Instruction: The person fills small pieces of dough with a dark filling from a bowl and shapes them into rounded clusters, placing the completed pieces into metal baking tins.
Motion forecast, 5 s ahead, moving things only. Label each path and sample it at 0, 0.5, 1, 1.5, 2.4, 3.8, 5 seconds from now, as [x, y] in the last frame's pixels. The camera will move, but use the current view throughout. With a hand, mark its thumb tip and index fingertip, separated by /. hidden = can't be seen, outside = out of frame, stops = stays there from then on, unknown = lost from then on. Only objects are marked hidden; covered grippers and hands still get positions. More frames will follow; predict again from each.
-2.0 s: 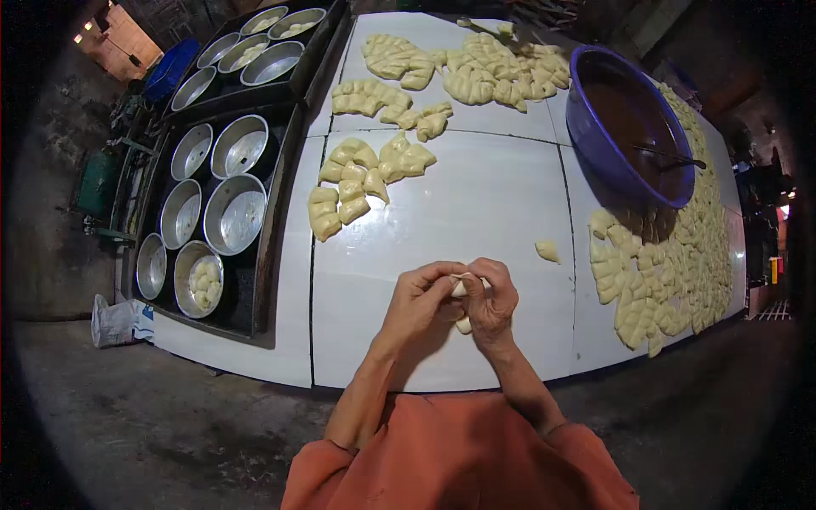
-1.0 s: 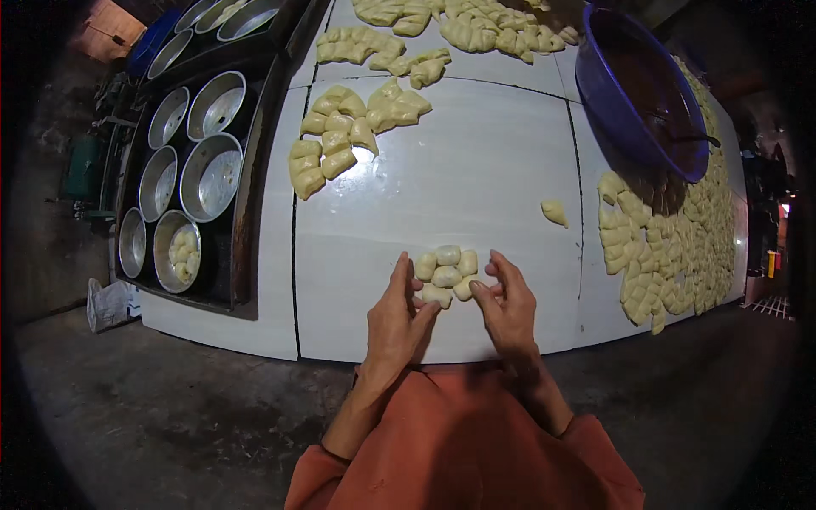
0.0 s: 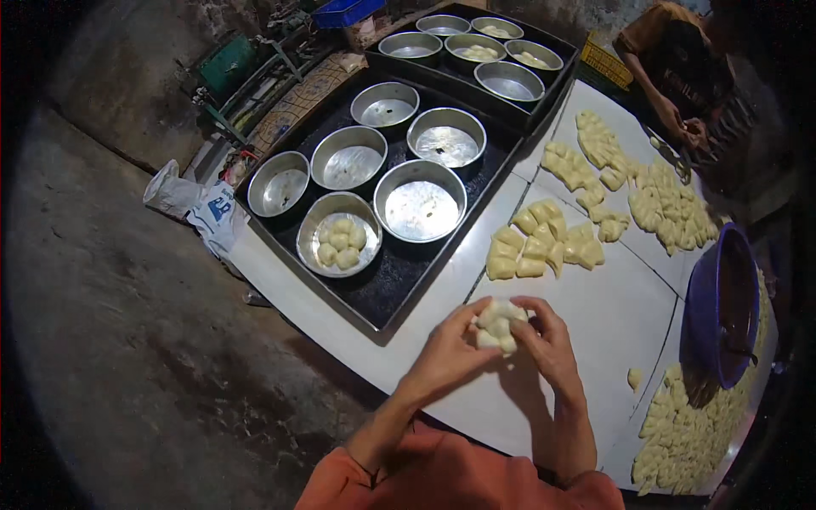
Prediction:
cluster of filled dough balls: [500, 325] [417, 213] [426, 210] stops
small dough piece: hidden hidden [586, 255] [595, 314] [600, 370] [717, 331] [602, 356]
small dough piece: hidden hidden hidden [571, 257] [544, 323] stops
left hand: [502, 350]/[488, 301] [406, 224]/[401, 211] [521, 243]/[522, 213] [568, 252]/[575, 236] [592, 371]/[592, 368] [622, 379]/[621, 368] [604, 333]/[598, 332]
right hand: [515, 327]/[511, 306] [436, 211]/[439, 204] [607, 261]/[615, 260] [603, 318]/[613, 300] [608, 376]/[606, 361] [719, 320]/[716, 323] [598, 358]/[593, 349]

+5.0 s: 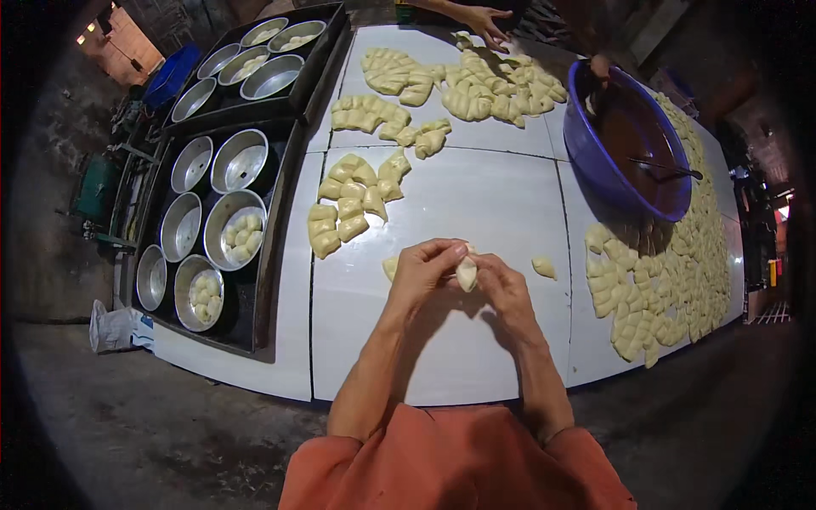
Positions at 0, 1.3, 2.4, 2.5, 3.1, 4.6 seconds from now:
small dough piece: [467, 272] [463, 296] [449, 315] stops
small dough piece: [390, 268] [390, 268] [523, 264] [531, 264] [620, 166] [482, 258]
left hand: [463, 247]/[464, 247] [460, 284]/[460, 286] [524, 272]/[508, 229] [539, 277]/[522, 230] [538, 261]/[533, 242] [483, 235]/[482, 233]
right hand: [470, 274]/[463, 267] [466, 298]/[471, 283] [513, 268]/[514, 257] [525, 267]/[524, 255] [618, 167]/[618, 168] [487, 253]/[482, 243]

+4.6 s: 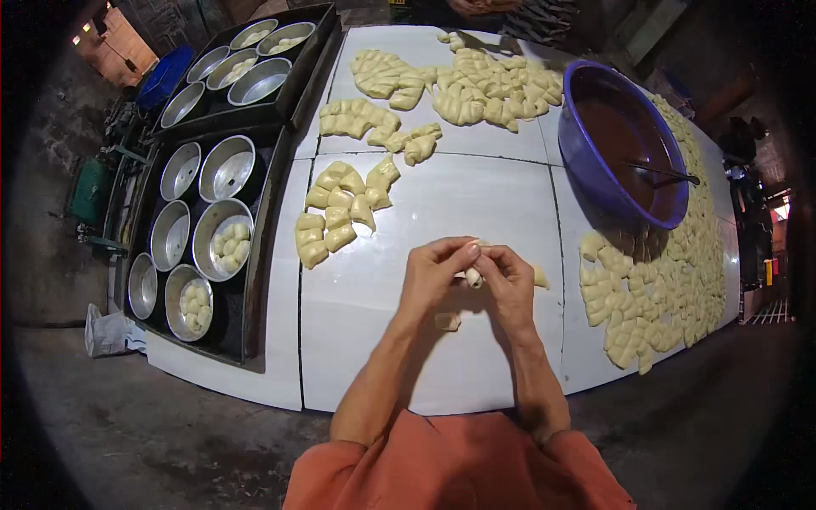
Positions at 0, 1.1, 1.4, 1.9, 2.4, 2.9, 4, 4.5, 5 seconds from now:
small dough piece: [473, 270] [453, 292] [448, 306] [426, 322] stops
small dough piece: hidden hidden hidden hidden [397, 182] [533, 248] [562, 260] [614, 181] [612, 175]
left hand: [474, 246]/[473, 243] [451, 271]/[459, 280] [447, 315]/[437, 284] [419, 332]/[402, 295] [392, 193]/[381, 173] [433, 235]/[434, 217] [590, 272]/[569, 225] [542, 268]/[535, 250] [548, 286]/[542, 272]
right hand: [478, 264]/[473, 254] [464, 295]/[463, 278] [463, 303]/[457, 296] [419, 267]/[420, 271] [402, 184]/[411, 180] [533, 245]/[525, 237] [587, 247]/[580, 239] [618, 171]/[616, 174] [611, 158]/[608, 165]

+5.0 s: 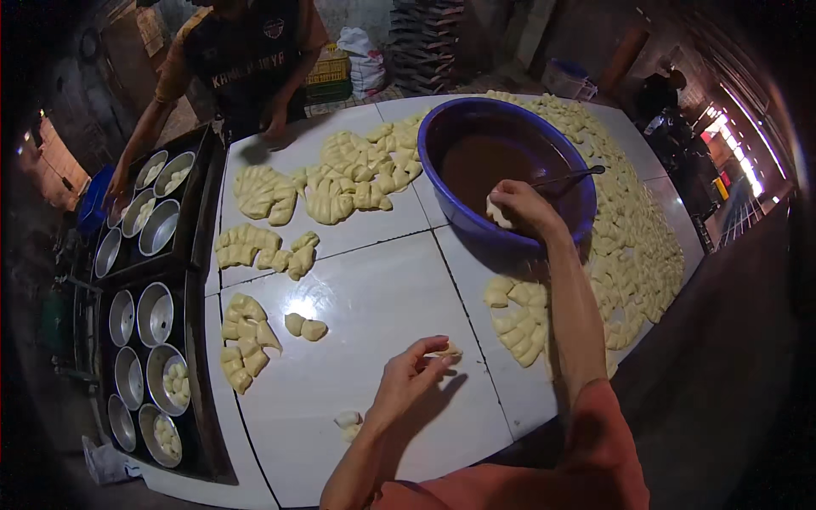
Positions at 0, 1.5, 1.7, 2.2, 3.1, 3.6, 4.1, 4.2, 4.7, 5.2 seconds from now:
small dough piece: [498, 210] [363, 374] [352, 372] [351, 388] [365, 424] stops
small dough piece: [314, 330] [314, 330] [314, 330] [314, 330] [314, 330] [327, 323] [387, 372] [396, 368] [446, 341] [497, 214]
left hand: [446, 358]/[443, 343] [357, 354]/[363, 347] [349, 358]/[356, 350] [361, 385]/[363, 374] [361, 438]/[348, 408] [309, 338]/[303, 316] [385, 374]/[378, 360] [387, 374]/[383, 362] [474, 344]/[437, 296] [440, 343]/[435, 326]
right hand: [490, 196]/[490, 204] [365, 369]/[363, 361] [365, 380]/[355, 363] [355, 370]/[367, 365] [372, 407]/[380, 403] [331, 332]/[329, 313] [393, 365]/[386, 355] [398, 363]/[395, 353] [462, 322]/[455, 313] [496, 213]/[495, 214]

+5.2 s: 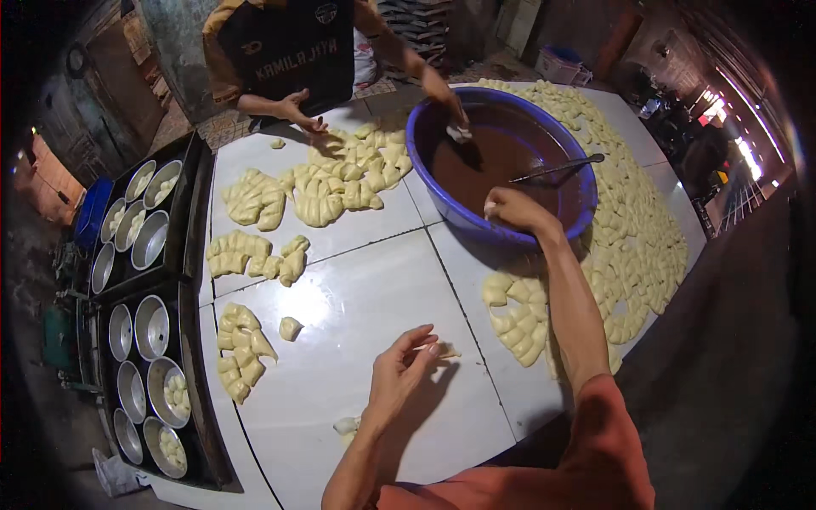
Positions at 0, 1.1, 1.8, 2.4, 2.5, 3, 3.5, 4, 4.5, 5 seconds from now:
small dough piece: [492, 208] [342, 374] [315, 396] [306, 421] [312, 435] [336, 437] stops
small dough piece: [289, 329] [289, 329] [289, 329] [289, 329] [289, 329] [289, 329] [303, 363] [390, 363] [508, 215] [499, 208]
left hand: [435, 348]/[430, 328] [334, 375]/[341, 365] [321, 395]/[323, 382] [307, 412]/[317, 402] [310, 422]/[324, 411] [336, 435]/[333, 423] [309, 390]/[303, 376] [397, 364]/[370, 329] [457, 350]/[440, 317] [438, 360]/[432, 344]
right hand: [491, 207]/[491, 207] [350, 389]/[344, 358] [330, 406]/[321, 391] [314, 417]/[313, 407] [325, 427]/[316, 416] [317, 372]/[309, 360] [302, 360]/[298, 346] [390, 364]/[392, 352] [509, 202]/[507, 199] [495, 210]/[498, 211]

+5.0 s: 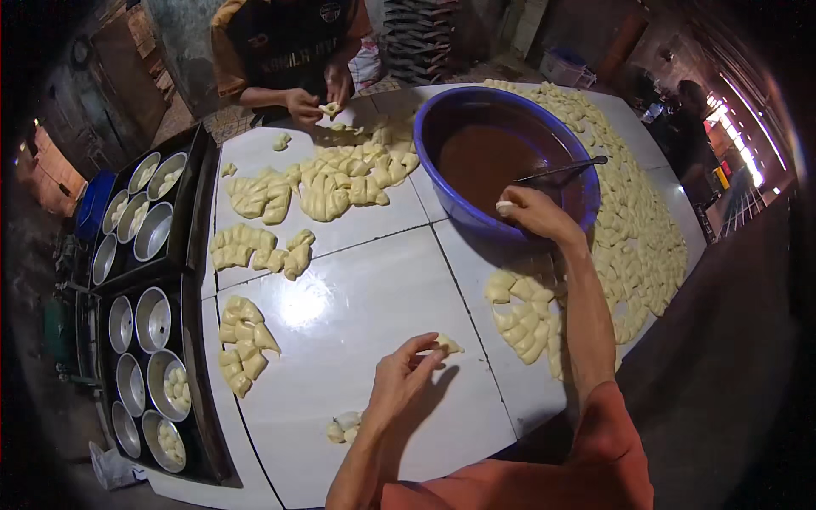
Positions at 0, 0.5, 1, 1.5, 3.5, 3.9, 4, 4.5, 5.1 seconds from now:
small dough piece: [506, 207] [439, 324] [372, 354] [361, 372] [351, 448] stops
small dough piece: hidden [269, 336] [269, 336] [269, 336] [269, 338] [326, 378] [337, 381] [400, 364] [514, 201]
left hand: [444, 355]/[438, 339] [422, 332]/[440, 318] [366, 362]/[364, 346] [358, 377]/[359, 363] [269, 367]/[256, 350] [320, 383]/[317, 374] [335, 386]/[334, 378] [410, 376]/[380, 331] [444, 349]/[438, 328]
right hand: [503, 208]/[506, 210] [450, 292]/[445, 284] [376, 370]/[376, 355] [364, 392]/[359, 377] [272, 342]/[272, 327] [328, 392]/[327, 351] [338, 391]/[332, 363] [400, 372]/[395, 351] [515, 189]/[515, 184]

